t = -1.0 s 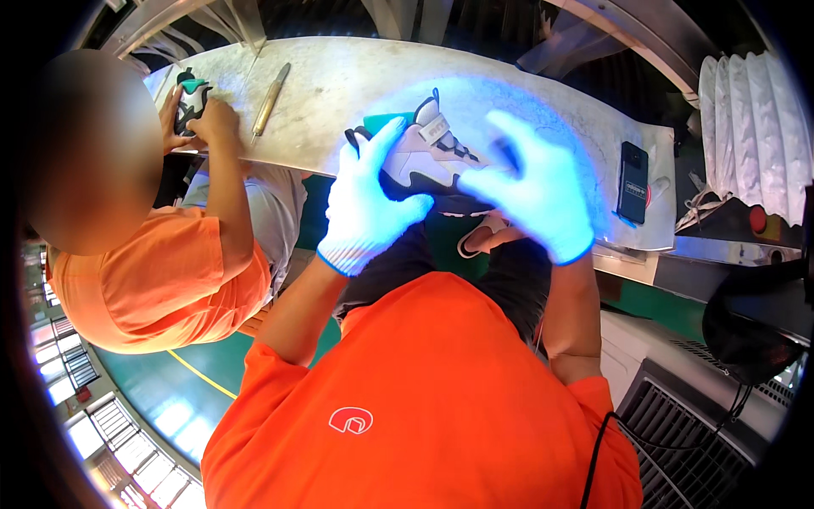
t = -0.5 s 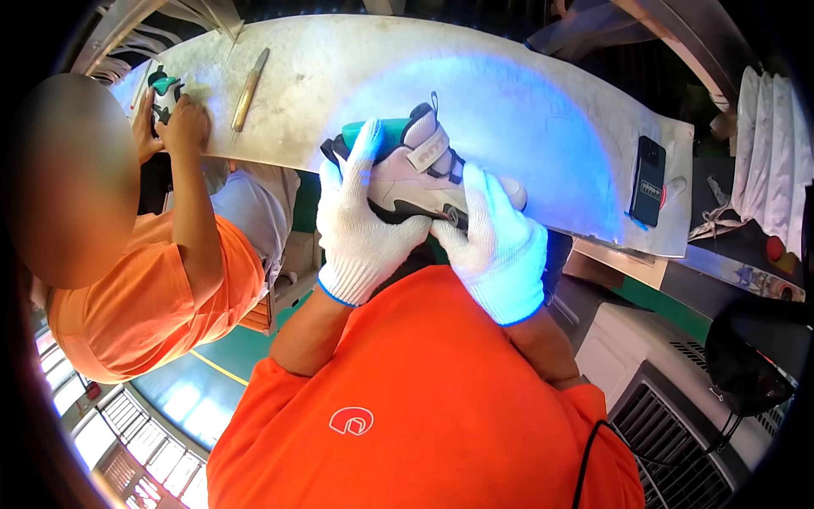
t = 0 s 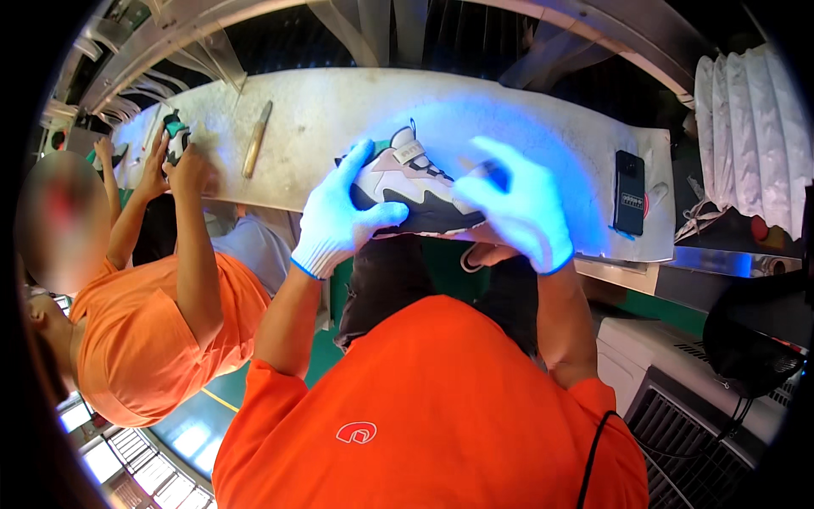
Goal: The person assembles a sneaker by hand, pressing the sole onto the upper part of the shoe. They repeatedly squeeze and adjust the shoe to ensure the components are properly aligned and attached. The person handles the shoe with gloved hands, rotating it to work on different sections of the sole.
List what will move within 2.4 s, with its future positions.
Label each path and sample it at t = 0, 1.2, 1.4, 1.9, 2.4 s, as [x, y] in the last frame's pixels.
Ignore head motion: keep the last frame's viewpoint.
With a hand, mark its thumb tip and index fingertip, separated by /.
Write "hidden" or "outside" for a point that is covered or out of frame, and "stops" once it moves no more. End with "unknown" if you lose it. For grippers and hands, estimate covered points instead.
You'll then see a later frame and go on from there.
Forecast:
white and black sneaker on a green last: [413, 191] [456, 188] [467, 192] stops
dark hand tool with a reddish tip: hidden [538, 219] [538, 222] [519, 191] [505, 192]
left hand: [398, 217]/[365, 149] [415, 235]/[417, 151] [448, 233]/[459, 133] [456, 237]/[462, 133] [466, 239]/[474, 146]
right hand: [472, 185]/[479, 157] [496, 159]/[500, 165] [497, 164]/[500, 169] [556, 122]/[531, 130] [570, 133]/[547, 142]

